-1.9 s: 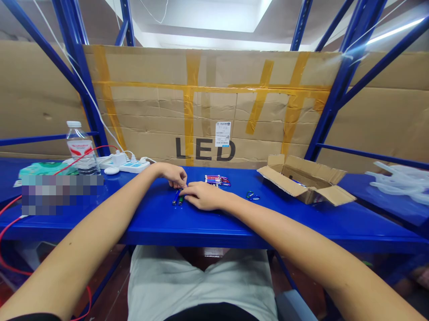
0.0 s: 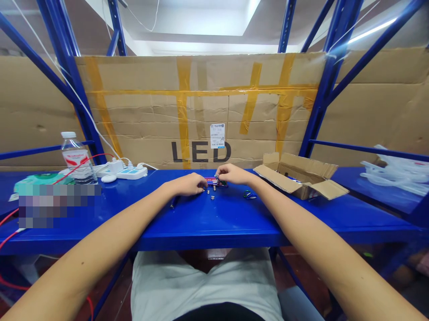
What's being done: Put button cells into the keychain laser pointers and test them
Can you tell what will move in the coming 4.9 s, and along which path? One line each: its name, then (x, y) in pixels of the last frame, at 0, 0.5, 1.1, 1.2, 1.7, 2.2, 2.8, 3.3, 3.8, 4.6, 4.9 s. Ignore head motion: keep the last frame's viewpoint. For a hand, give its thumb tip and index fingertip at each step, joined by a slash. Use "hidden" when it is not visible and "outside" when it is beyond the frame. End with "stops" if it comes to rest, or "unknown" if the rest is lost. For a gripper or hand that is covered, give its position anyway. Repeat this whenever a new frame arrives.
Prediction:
left hand: (201, 190)/(207, 191) (199, 194)/(199, 194) (212, 177)/(216, 177) (212, 177)/(216, 177) (211, 174)/(217, 173) (212, 175)/(213, 175) (204, 183)/(209, 185) (206, 190)/(212, 192) (203, 193)/(203, 195) (208, 179)/(212, 179) (207, 193)/(211, 194)
right hand: (220, 179)/(218, 180) (220, 188)/(217, 185) (217, 184)/(214, 180) (217, 183)/(214, 178) (215, 181)/(214, 176) (215, 180)/(214, 175) (221, 177)/(217, 175) stops

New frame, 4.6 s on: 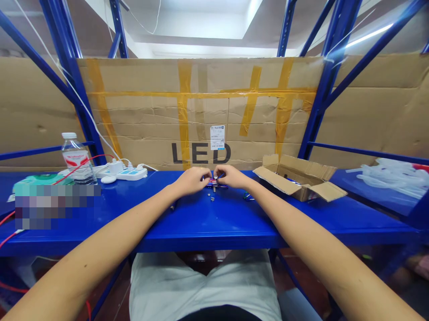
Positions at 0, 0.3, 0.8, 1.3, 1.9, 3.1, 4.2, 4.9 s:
left hand: (208, 180)/(211, 180) (206, 194)/(211, 195) (206, 187)/(207, 189) (209, 176)/(213, 177) (210, 200)/(214, 199) (208, 172)/(206, 173) stops
right hand: (219, 181)/(216, 178) (220, 180)/(216, 177) (219, 181)/(215, 178) (212, 180)/(211, 176) (217, 175)/(214, 173) (211, 176)/(211, 172) (210, 171)/(212, 175) (214, 172)/(212, 173)

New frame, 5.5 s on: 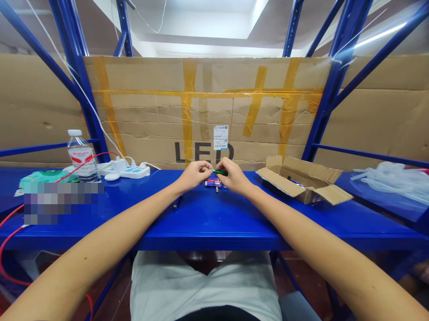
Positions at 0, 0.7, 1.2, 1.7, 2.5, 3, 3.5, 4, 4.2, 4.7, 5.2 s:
green laser pointer body: (219, 172) (218, 171) (219, 171) (220, 171) (214, 171) (202, 168) (198, 171) (210, 173) (209, 172) (209, 175) (212, 172)
green end cap with keychain: hidden hidden hidden hidden (250, 196) (249, 195) (229, 185) (221, 179) (219, 175) (219, 173) (216, 171)
left hand: (214, 171)/(212, 173) (215, 174)/(213, 175) (213, 172)/(211, 174) (213, 172)/(211, 174) (211, 171)/(210, 171) (202, 157)/(200, 158) (203, 157)/(203, 161) (216, 176)/(215, 176) (215, 174)/(214, 176) (216, 177)/(214, 170) (215, 176)/(216, 168)
right hand: (219, 173)/(219, 172) (215, 173)/(217, 174) (217, 174)/(217, 172) (217, 173)/(220, 173) (220, 172)/(219, 168) (244, 193)/(251, 194) (228, 186)/(233, 188) (216, 177)/(220, 178) (217, 174)/(223, 177) (220, 171)/(219, 179) (217, 172)/(214, 176)

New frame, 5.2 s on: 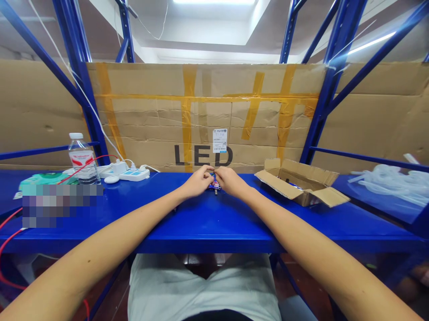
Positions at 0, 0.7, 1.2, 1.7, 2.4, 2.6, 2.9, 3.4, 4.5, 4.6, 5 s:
left hand: (214, 178)/(215, 171) (208, 171)/(206, 172) (213, 172)/(211, 175) (189, 153)/(207, 162) stops
right hand: (216, 175)/(213, 178) (223, 171)/(222, 178) (213, 178)/(214, 183) (216, 179)/(221, 181) stops

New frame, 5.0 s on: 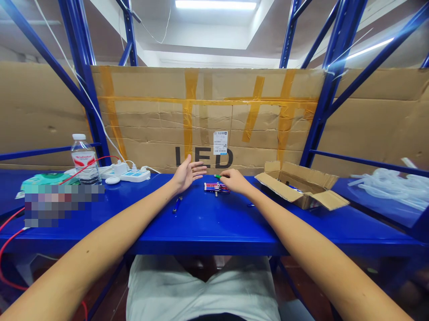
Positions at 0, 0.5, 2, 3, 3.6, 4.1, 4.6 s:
green laser pointer body: (218, 176) (218, 176) (219, 172) (221, 171) (207, 169) (212, 176) (212, 180)
left hand: (190, 154)/(205, 162) (185, 154)/(202, 164) (187, 155)/(202, 165) (193, 158)/(202, 167) (207, 174)/(206, 172) (208, 176)/(208, 176) (208, 181)/(208, 180)
right hand: (221, 178)/(221, 184) (222, 178)/(221, 185) (223, 172)/(222, 179) (223, 172)/(222, 177) (208, 174)/(206, 175) (221, 177)/(219, 176) (222, 182)/(221, 181)

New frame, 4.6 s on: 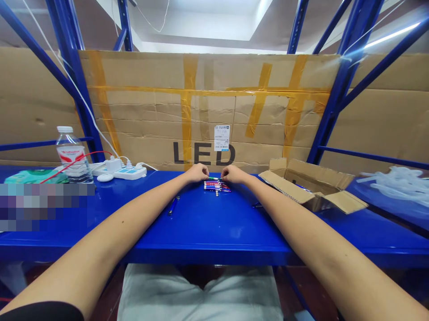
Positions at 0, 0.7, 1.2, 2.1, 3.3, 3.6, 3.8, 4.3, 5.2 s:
blue laser pointer body: (173, 206) (173, 206) (173, 206) hidden (231, 166) (230, 168) (229, 177) (226, 187) (226, 185)
left hand: (207, 179)/(208, 178) (205, 179)/(211, 179) (204, 179)/(211, 179) (177, 200)/(181, 196) (216, 194)/(219, 196) (212, 195)/(217, 197) (210, 195)/(215, 196) (209, 200)/(210, 200) (218, 188)/(221, 190)
right hand: (223, 180)/(222, 180) (224, 181)/(223, 182) (222, 180)/(216, 181) (159, 219)/(166, 213) (233, 171)/(231, 168) (233, 174)/(229, 170) (233, 183)/(230, 181) (230, 197)/(231, 193) (233, 190)/(225, 189)

